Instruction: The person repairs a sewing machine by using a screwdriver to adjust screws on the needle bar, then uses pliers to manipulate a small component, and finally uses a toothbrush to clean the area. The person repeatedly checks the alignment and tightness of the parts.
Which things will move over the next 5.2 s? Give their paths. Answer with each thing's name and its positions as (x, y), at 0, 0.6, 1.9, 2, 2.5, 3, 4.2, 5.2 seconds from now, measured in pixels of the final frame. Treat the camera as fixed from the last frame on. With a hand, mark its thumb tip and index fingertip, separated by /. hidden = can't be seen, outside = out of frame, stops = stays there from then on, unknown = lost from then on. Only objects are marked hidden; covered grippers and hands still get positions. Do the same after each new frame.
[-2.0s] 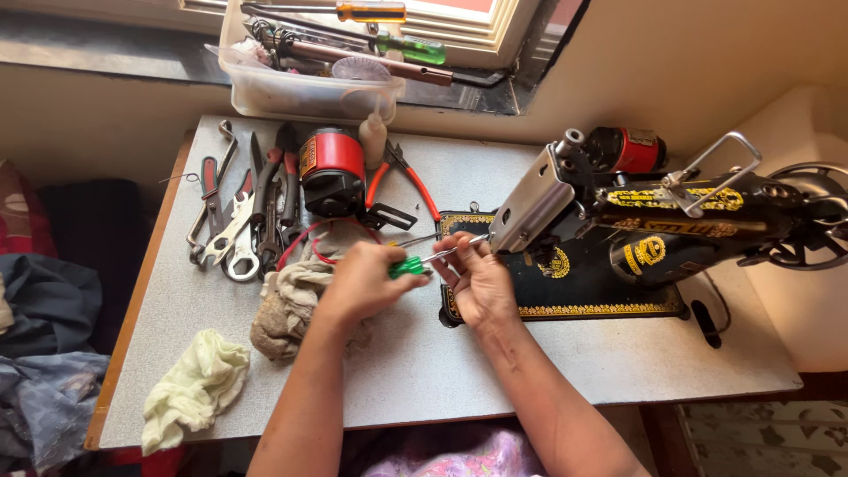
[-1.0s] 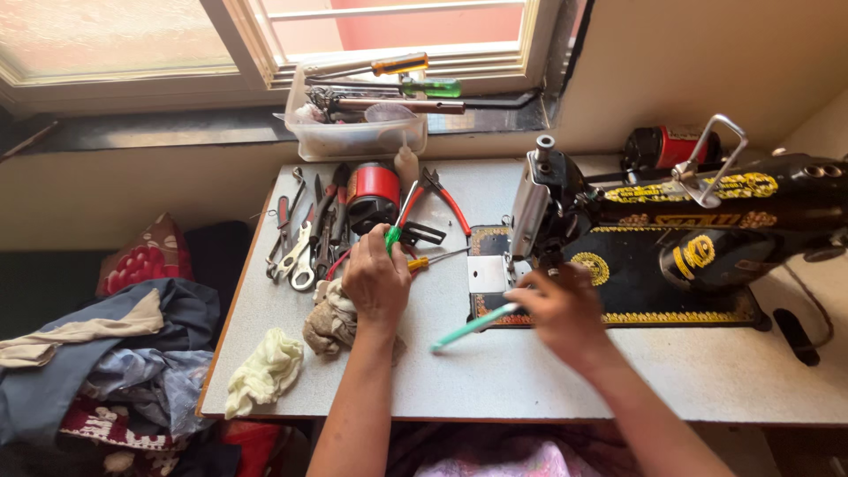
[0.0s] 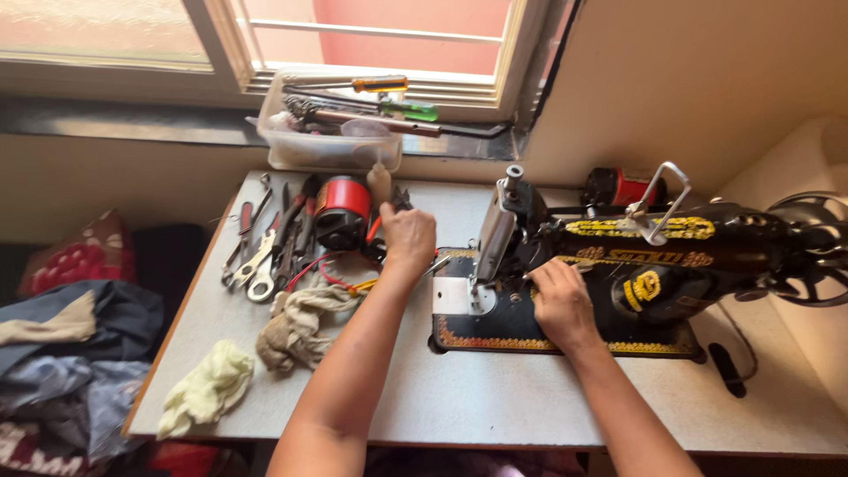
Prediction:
green and white toothbrush: (533, 276) (555, 271) hidden hidden hidden hidden hidden hidden
small metal screw: hidden (462, 206) (500, 202) stops
left hand: (418, 225)/(423, 233) (455, 203)/(455, 195) (496, 210)/(493, 196) (495, 210)/(492, 195) (494, 207)/(497, 198) (497, 206)/(498, 193) (489, 213)/(486, 204) (491, 212)/(491, 203)
right hand: (542, 287)/(533, 270) (552, 279)/(556, 273) (514, 223)/(500, 165) (516, 223)/(502, 166) (518, 222)/(504, 162) (516, 222)/(506, 162) (503, 220)/(500, 166) (512, 223)/(506, 169)

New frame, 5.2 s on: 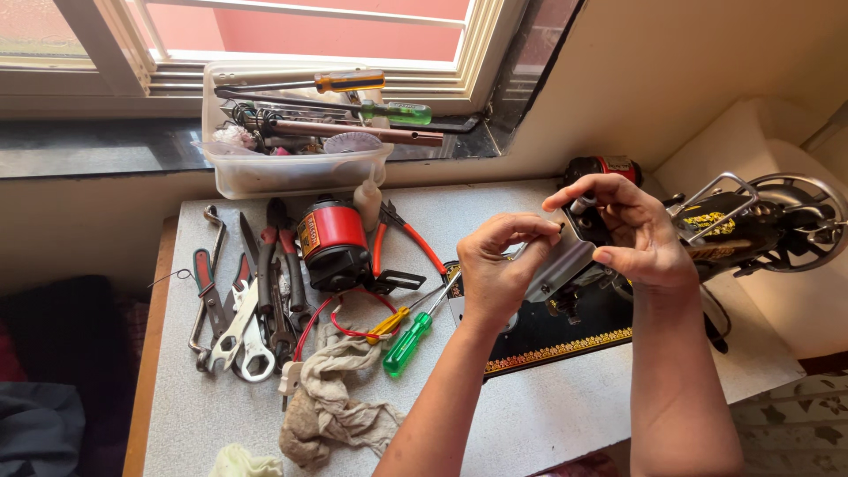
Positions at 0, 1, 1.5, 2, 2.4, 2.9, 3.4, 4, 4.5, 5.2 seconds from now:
left hand: (550, 238)/(552, 228) (542, 241)/(545, 232) (542, 246)/(537, 233) (550, 239)/(541, 230) (551, 240)/(545, 230) (556, 238)/(563, 225) (559, 233)/(560, 226) (562, 243)/(559, 228) (561, 220)/(557, 225) (554, 229)/(553, 221)
right hand: (600, 255)/(573, 189) (604, 262)/(575, 198) (609, 262)/(575, 200) (608, 257)/(575, 196) (612, 260)/(577, 196) (614, 262)/(581, 197) (619, 261)/(586, 197) (622, 262)/(593, 196) (622, 261)/(594, 194) (629, 259)/(599, 189)

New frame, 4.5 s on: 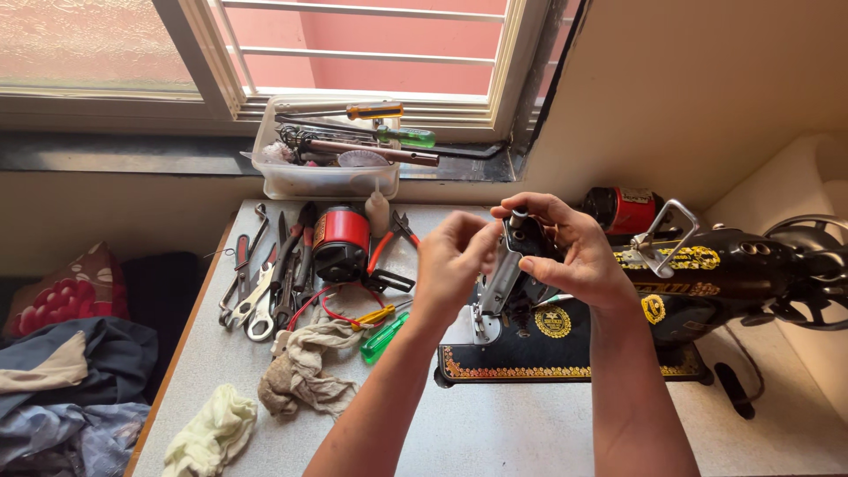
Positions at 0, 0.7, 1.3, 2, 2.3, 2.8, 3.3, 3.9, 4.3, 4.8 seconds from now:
green and white toothbrush: (555, 299) (555, 299) (555, 299) (555, 299) (555, 299) (557, 297) (536, 320) (482, 359) (450, 306) (440, 309)
left hand: (497, 226)/(497, 231) (488, 233)/(489, 226) (497, 234)/(496, 239) (500, 228)/(499, 239) (495, 230)/(494, 235) (491, 229)/(492, 235) (495, 233)/(497, 225) (474, 389)/(494, 380) (439, 359)/(433, 315) (408, 320)/(431, 303)
right hand: (527, 263)/(511, 202) (529, 260)/(514, 198) (535, 240)/(519, 199) (531, 245)/(520, 201) (530, 240)/(526, 199) (528, 310)/(538, 308) (533, 299)/(543, 302) (476, 407)/(491, 384) (527, 325)/(524, 329) (521, 197)/(519, 215)

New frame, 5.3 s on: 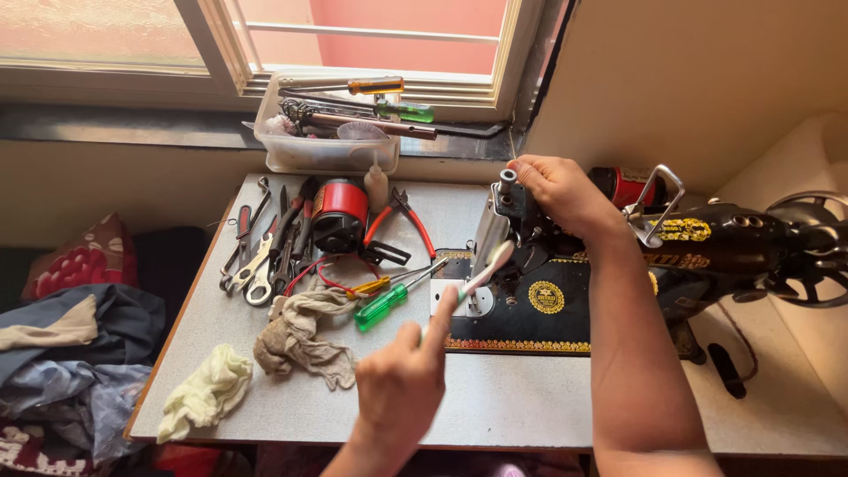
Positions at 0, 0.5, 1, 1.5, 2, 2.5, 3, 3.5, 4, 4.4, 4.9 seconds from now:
green and white toothbrush: (469, 288) (483, 304) (471, 305) (405, 295) (443, 311) (387, 290) (343, 284) (450, 299) (456, 293) (420, 276) (449, 305)
left hand: (428, 333)/(449, 287) (460, 352)/(464, 296) (432, 338)/(459, 301) (376, 316)/(399, 286) (405, 325)/(433, 304) (377, 296)/(401, 280) (377, 297)/(381, 270) (406, 314)/(422, 293) (415, 303)/(429, 289) (382, 295)/(399, 272) (415, 318)/(431, 295)
right hand: (514, 164)/(514, 181) (515, 165)/(519, 180) (521, 165)/(526, 180) (522, 167)/(520, 178) (518, 163)/(513, 174) (523, 160)/(515, 173) (516, 163)/(521, 180) (517, 162)/(517, 172) (521, 156)/(521, 163) (537, 284)/(512, 299) (531, 278)/(514, 296)

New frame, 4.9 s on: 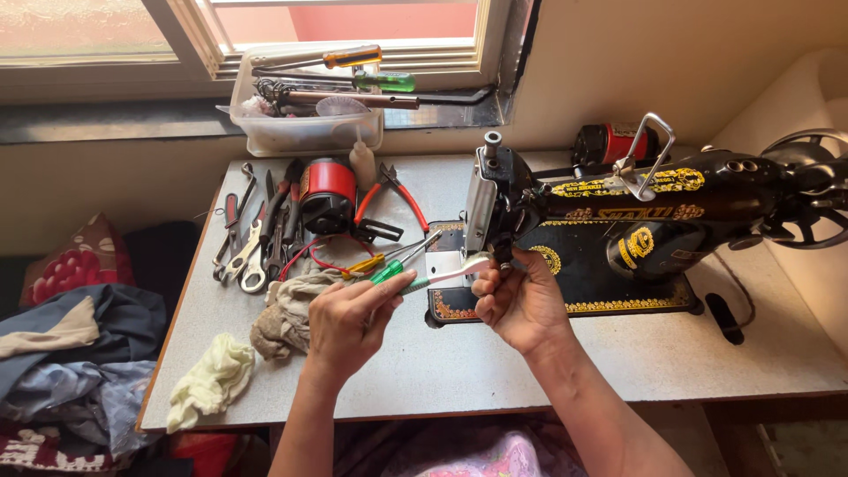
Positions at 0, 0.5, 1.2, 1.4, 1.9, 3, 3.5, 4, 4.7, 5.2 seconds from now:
green and white toothbrush: (432, 278) (414, 278) (420, 278) (401, 270) (438, 245) (575, 247) (549, 248) (562, 244) (532, 142) (522, 116)
left hand: (400, 295)/(413, 271) (391, 292)/(401, 273) (396, 291)/(390, 285) (433, 291)/(423, 286) (481, 260)/(480, 260) (478, 260)/(478, 251) (437, 213)/(444, 197) (431, 208)/(424, 212) (440, 217)/(430, 224) (435, 217)/(427, 225)
right hand: (516, 246)/(500, 265) (514, 247)/(501, 269) (518, 258)/(501, 289) (516, 261)/(507, 269) (510, 248)/(496, 265) (565, 261)/(557, 240) (552, 257)/(557, 247) (566, 251)/(572, 243) (539, 155)/(539, 143) (522, 137)/(533, 112)

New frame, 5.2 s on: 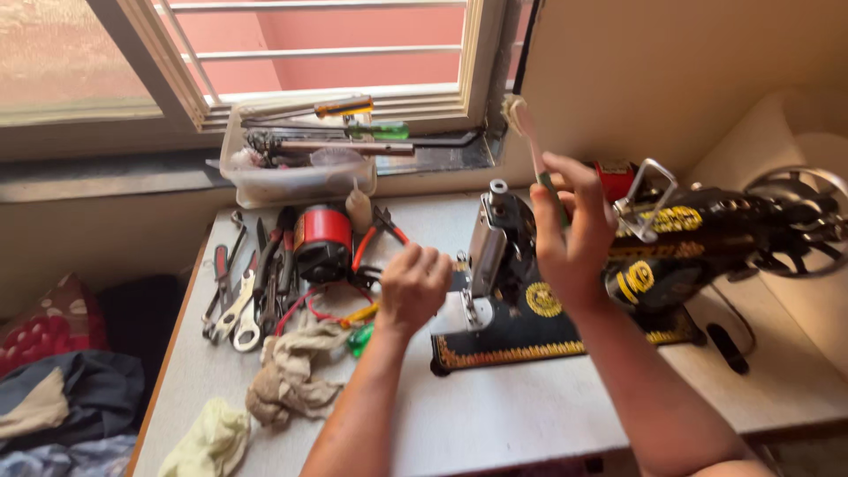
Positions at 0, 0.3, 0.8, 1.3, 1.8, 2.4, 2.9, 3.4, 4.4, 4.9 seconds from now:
green and white toothbrush: (539, 166) (580, 252) (581, 237) (572, 248) (593, 278) (671, 270) (588, 288) (573, 251) (599, 269) (594, 272)
left hand: (448, 263)/(441, 271) (432, 256)/(424, 265) (454, 288)/(453, 282) (447, 290)/(450, 286) (449, 287)/(448, 290) (448, 279)/(447, 277) (459, 267)/(470, 265) stops
right hand: (540, 185)/(550, 162) (602, 278)/(591, 255) (584, 241)/(581, 229) (599, 268)/(583, 242) (625, 306)/(601, 266) (682, 303)/(680, 265) (596, 314)/(600, 284) (599, 298)/(585, 250) (617, 298)/(609, 266) (616, 298)/(603, 269)

